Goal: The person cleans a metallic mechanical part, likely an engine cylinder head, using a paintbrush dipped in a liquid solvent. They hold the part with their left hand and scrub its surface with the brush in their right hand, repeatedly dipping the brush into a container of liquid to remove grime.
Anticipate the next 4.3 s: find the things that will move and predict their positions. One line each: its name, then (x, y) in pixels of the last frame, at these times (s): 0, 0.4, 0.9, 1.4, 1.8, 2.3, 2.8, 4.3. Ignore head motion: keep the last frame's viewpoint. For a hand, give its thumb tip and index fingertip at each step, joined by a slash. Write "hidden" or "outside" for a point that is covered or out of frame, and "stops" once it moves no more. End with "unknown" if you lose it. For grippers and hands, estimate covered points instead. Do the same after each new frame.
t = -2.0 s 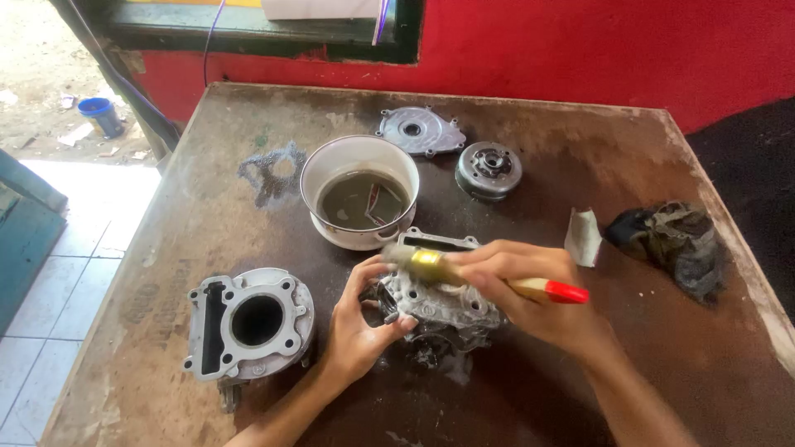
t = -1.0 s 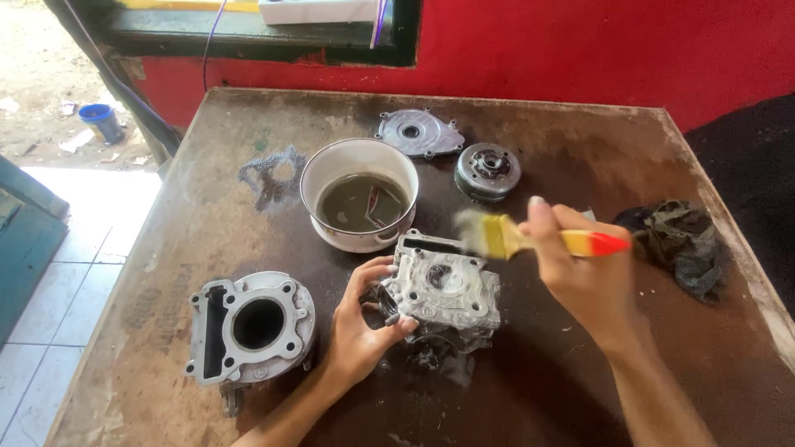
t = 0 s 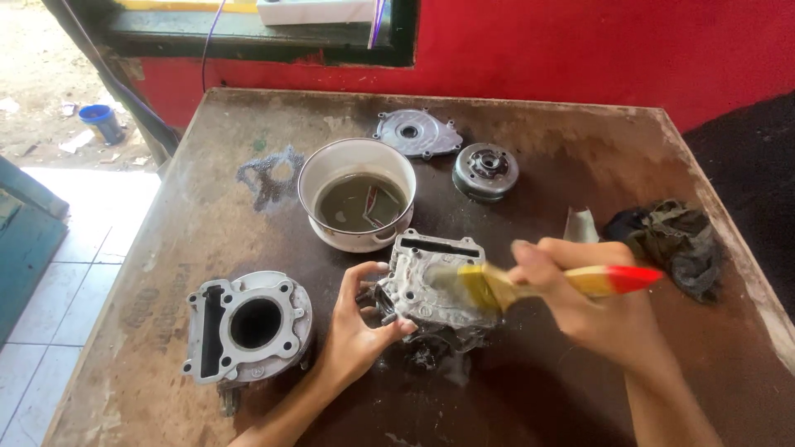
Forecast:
yellow paintbrush with red-tipped handle: (515, 287) (538, 275) (548, 276) (566, 257) (553, 266) (535, 256) (506, 278) (512, 251)
right hand: (526, 254)/(514, 284) (550, 225)/(536, 252) (550, 231)/(542, 263) (574, 207)/(563, 236) (552, 228)/(546, 255) (538, 214)/(531, 239) (509, 248)/(502, 272) (517, 224)/(508, 243)

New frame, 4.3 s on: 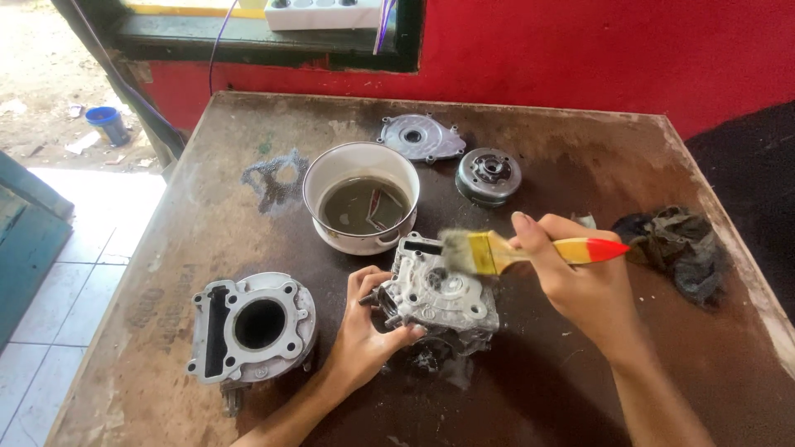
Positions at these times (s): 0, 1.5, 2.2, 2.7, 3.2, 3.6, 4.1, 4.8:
yellow paintbrush with red-tipped handle: (514, 253) (519, 248) (523, 258) (517, 267) (489, 263) (470, 248) (479, 242) (487, 252)
right hand: (520, 227)/(511, 246) (530, 211)/(519, 242) (529, 221)/(515, 254) (519, 233)/(510, 267) (499, 237)/(490, 264) (483, 238)/(483, 262) (495, 232)/(479, 242) (498, 256)/(496, 255)

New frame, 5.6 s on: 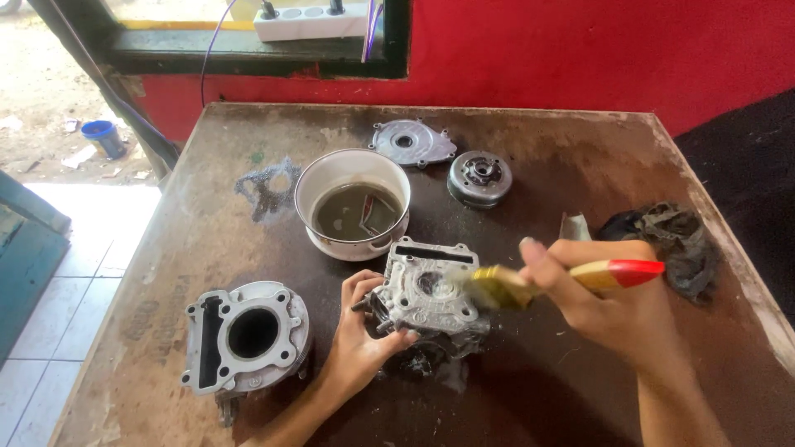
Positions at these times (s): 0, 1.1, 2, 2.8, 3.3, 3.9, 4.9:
yellow paintbrush with red-tipped handle: (532, 287) (490, 281) (512, 259) (484, 281) (519, 258) (535, 243) (475, 259)
left hand: (414, 338)/(388, 282) (414, 338)/(388, 280) (415, 339)/(385, 280) (414, 336)/(387, 282) (419, 342)/(390, 286) (427, 330)/(387, 287) (425, 307)/(397, 273)
right hand: (530, 253)/(528, 280) (493, 265)/(511, 294) (515, 231)/(513, 254) (492, 260)/(486, 279) (515, 236)/(522, 259) (568, 206)/(537, 236) (516, 236)/(485, 248)

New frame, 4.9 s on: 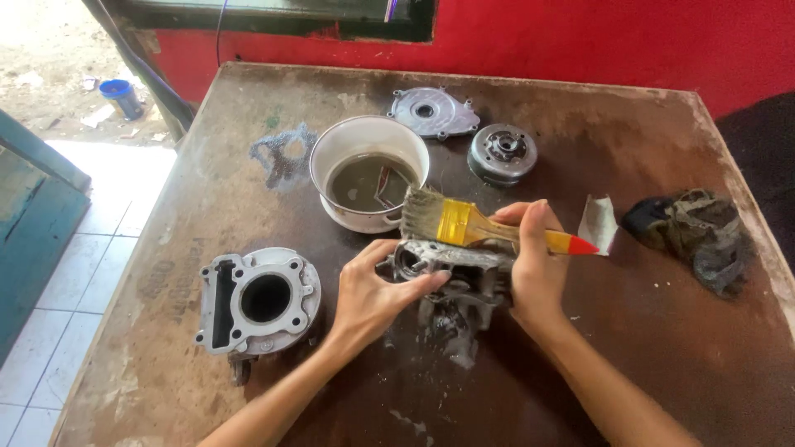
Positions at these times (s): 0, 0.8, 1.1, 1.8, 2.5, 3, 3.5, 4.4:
yellow paintbrush with red-tipped handle: (494, 231) (518, 211) (458, 144) (360, 131) (519, 160) (556, 254) (532, 287) (549, 249)
metal engine cylinder head: (457, 276) (450, 273) (439, 274) (432, 269) (440, 273) stops
left hand: (440, 279)/(412, 243) (424, 275)/(387, 231) (425, 305)/(378, 230) (434, 329)/(372, 232) (440, 332)/(382, 233) (440, 324)/(384, 230) stops
right hand: (541, 207)/(505, 220) (543, 187)/(520, 202) (460, 101)/(460, 126) (353, 109)/(359, 124) (541, 119)/(525, 160) (581, 220)/(565, 257) (553, 254)/(544, 266) (552, 214)/(545, 248)

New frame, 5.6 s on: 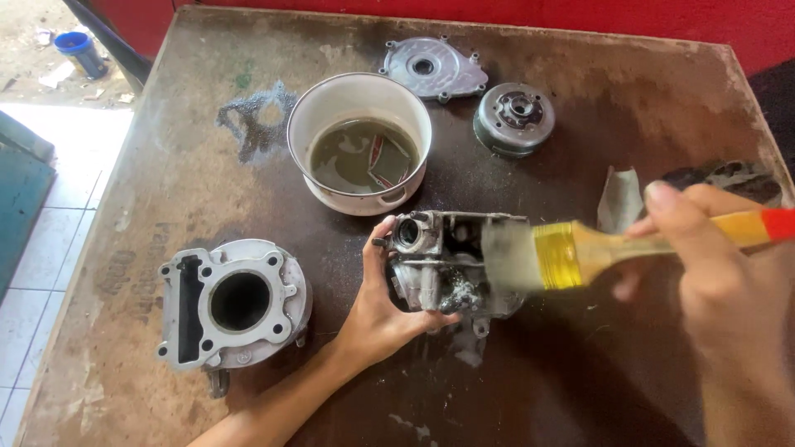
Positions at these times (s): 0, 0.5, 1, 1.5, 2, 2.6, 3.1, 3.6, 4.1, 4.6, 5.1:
yellow paintbrush with red-tipped handle: (621, 247) (583, 267) (560, 268) (605, 251) (558, 273) (551, 289) (618, 330) (609, 335) (601, 339) (583, 352) (651, 331)
right hand: (638, 202)/(618, 248) (604, 232)/(587, 265) (614, 228)/(591, 253) (638, 214)/(614, 261) (583, 240)/(572, 276) (593, 258)/(581, 285) (669, 298)/(639, 325) (630, 315)/(612, 331) (616, 308)/(601, 325) (630, 325)/(605, 334) (725, 315)/(678, 345)

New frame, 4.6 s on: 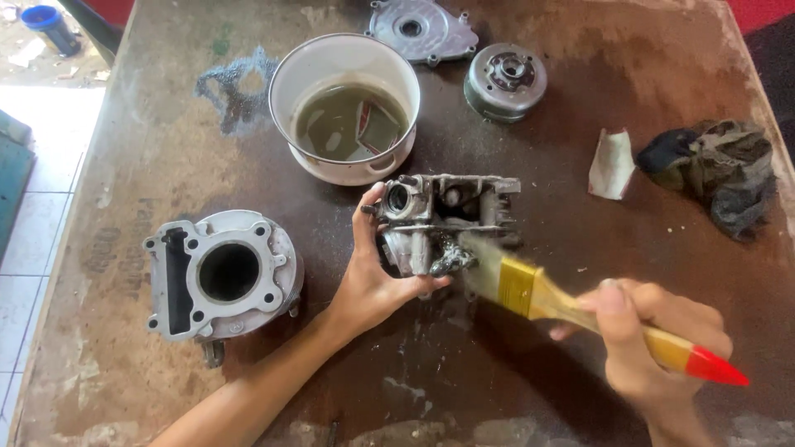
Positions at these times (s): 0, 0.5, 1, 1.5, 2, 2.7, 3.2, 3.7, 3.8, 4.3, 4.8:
yellow paintbrush with red-tipped handle: (578, 312) (645, 289) (658, 260) (631, 296) (601, 237) (584, 231) (558, 232) (585, 208) (557, 230) (583, 212) (602, 225)
right hand: (625, 284)/(600, 294) (719, 270)/(671, 302) (715, 238)/(685, 279) (679, 266)/(653, 290) (676, 209)/(649, 237) (593, 197)/(581, 235) (593, 190)/(584, 228) (632, 161)/(610, 202) (583, 194)/(572, 229) (635, 167)/(613, 213) (609, 196)/(592, 227)

